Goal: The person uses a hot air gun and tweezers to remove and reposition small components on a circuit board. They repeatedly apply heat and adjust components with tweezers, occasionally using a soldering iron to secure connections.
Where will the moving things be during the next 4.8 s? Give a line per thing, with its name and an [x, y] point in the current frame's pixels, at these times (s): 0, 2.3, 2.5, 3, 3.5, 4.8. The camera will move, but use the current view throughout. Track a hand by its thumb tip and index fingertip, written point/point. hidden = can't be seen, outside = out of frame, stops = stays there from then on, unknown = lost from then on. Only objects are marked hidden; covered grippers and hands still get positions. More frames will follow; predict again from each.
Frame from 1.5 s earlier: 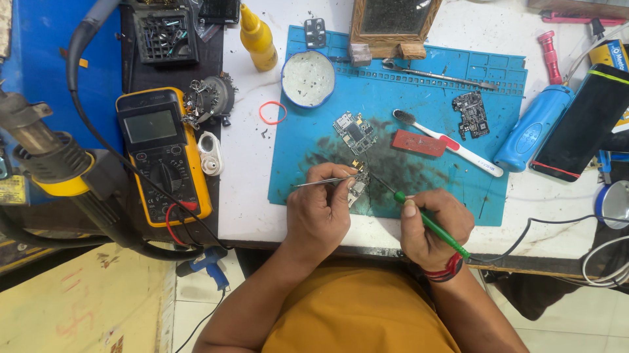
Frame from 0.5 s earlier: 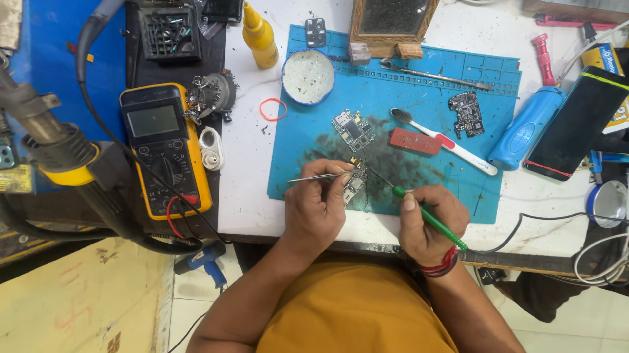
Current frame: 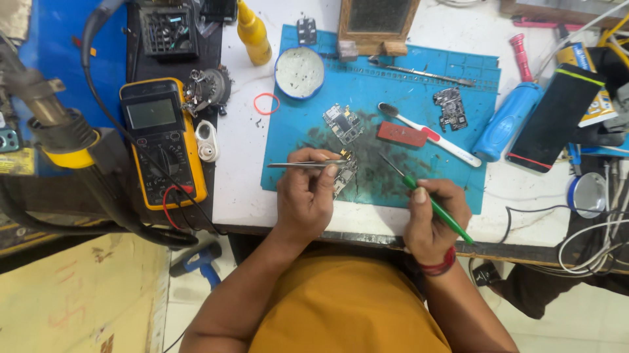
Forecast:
metal tweezers: [308, 165] [286, 177] [617, 225] [440, 206] [396, 210] [419, 200]
narrow circuit board: [344, 176] [344, 176] [344, 176] [351, 185] [359, 189] [367, 184]
left hand: [331, 166]/[323, 157] [317, 178]/[314, 166] [361, 211]/[364, 203] [347, 216]/[335, 185] [368, 222]/[343, 163] [356, 195]/[339, 158]
right hand: [420, 187]/[421, 183] outside/[628, 159] [499, 230]/[493, 213] [433, 206]/[442, 191] [399, 226]/[399, 216] [407, 205]/[412, 185]

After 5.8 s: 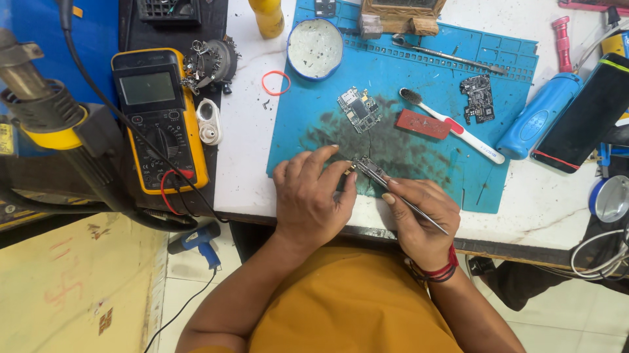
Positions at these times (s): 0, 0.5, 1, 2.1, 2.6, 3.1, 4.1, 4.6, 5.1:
metal tweezers: [403, 200] [403, 200] [404, 199] [422, 193] [406, 198] [396, 189] [389, 195] [389, 193] [396, 193]
round blue paste tin: [314, 49] [314, 49] [314, 49] [313, 47] [333, 159] [338, 161] stops
left hand: [351, 176]/[345, 165] [351, 176]/[347, 165] [351, 176]/[348, 164] [335, 70]/[282, 31] [348, 176]/[309, 133] [353, 180]/[315, 140] stops
right hand: [387, 194]/[391, 181] [385, 194]/[390, 181] [388, 194]/[392, 181] [407, 193]/[421, 177] [389, 194]/[400, 186] [378, 181]/[389, 176] [375, 188]/[383, 185] [373, 186]/[381, 182] [381, 188]/[390, 184]

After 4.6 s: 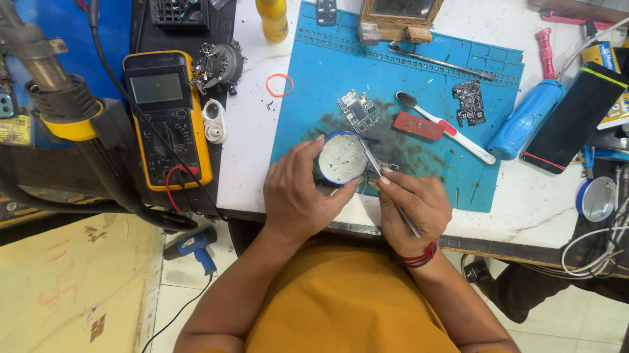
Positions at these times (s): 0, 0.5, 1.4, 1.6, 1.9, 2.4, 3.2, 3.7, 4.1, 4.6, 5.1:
metal tweezers: [390, 190] [397, 191] [412, 189] [413, 192] [415, 200] [403, 194] stops
round blue paste tin: [342, 159] [342, 161] [334, 111] [328, 82] stops
left hand: [356, 180]/[321, 140] [355, 179]/[321, 140] [346, 135]/[308, 87] [340, 112]/[302, 56] [339, 163]/[334, 148] [350, 177]/[348, 169] stops
right hand: [375, 184]/[383, 180] [382, 186]/[392, 181] [399, 188]/[408, 181] [402, 195]/[411, 184] [406, 201]/[408, 190] [399, 192]/[403, 183] [398, 192]/[401, 188] [396, 191]/[400, 185] [400, 191]/[402, 187] stops

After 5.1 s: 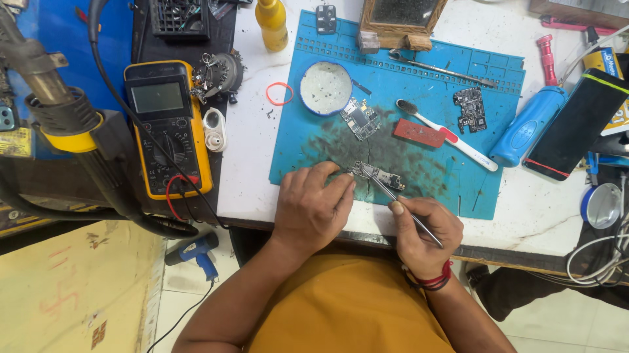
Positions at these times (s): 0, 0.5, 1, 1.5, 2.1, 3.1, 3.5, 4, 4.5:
metal tweezers: [403, 206] [410, 203] [412, 209] [412, 213] [406, 210] [412, 208] [401, 209] [398, 218] [399, 219]
narrow circuit board: [378, 176] [373, 172] [350, 174] [356, 180] [358, 174] stops
left hand: [351, 188]/[348, 178] [350, 188]/[349, 177] [354, 186]/[350, 162] [354, 194]/[356, 173] stops
right hand: [396, 203]/[400, 201] [405, 201]/[408, 190] [412, 211]/[411, 190] [406, 206]/[411, 194] [399, 206]/[404, 197] [399, 208]/[410, 197] [400, 224]/[398, 209] stops

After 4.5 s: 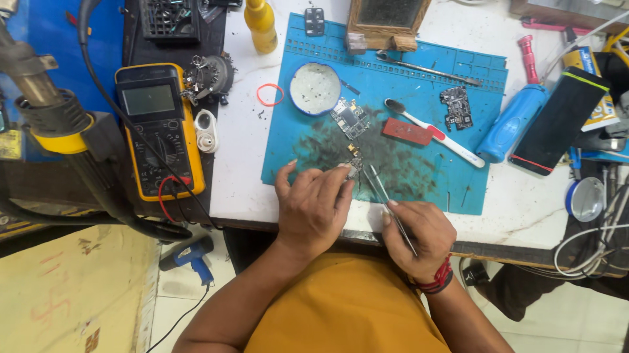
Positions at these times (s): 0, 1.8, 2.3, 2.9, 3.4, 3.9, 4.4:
green soldering iron: hidden hidden [439, 209] [413, 210] stops
metal tweezers: [392, 210] [307, 172] [313, 173] [320, 174] stops
left hand: [350, 183]/[347, 165] [340, 177]/[335, 169] [343, 174]/[338, 169] stops
right hand: [390, 215]/[393, 204] [623, 259]/[619, 251] [430, 199]/[435, 199] [398, 195]/[407, 194] stops

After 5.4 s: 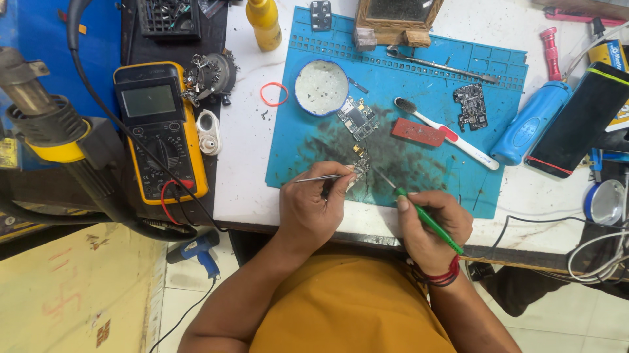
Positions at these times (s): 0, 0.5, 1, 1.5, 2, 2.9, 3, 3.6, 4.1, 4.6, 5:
green soldering iron: [421, 213] [417, 214] [411, 212] [410, 213] [409, 214] [368, 183] [368, 187] [414, 195] [426, 220] [422, 211] [423, 210]
metal tweezers: [324, 177] [323, 178] [323, 179] [323, 178] [323, 178] [273, 179] [273, 178] [305, 174] [321, 171] [329, 172] [328, 172]
narrow circuit board: [357, 173] [354, 174] [355, 174] [355, 173] [355, 172] [339, 183] [339, 187] [346, 168] stops
left hand: [351, 175]/[346, 174] [350, 176]/[344, 174] [351, 176]/[344, 175] [351, 176]/[344, 173] [351, 176]/[345, 174] [302, 176]/[288, 168] [300, 176]/[287, 167] [339, 177]/[331, 168] [352, 175]/[346, 172] stops
right hand: [404, 198]/[414, 194] [402, 198]/[407, 198] [395, 196]/[401, 196] [394, 196]/[400, 196] [392, 197]/[399, 196] [365, 184]/[353, 166] [360, 181]/[351, 168] [404, 188]/[410, 163] [411, 207]/[415, 203] [406, 196]/[408, 196] [407, 196]/[409, 198]

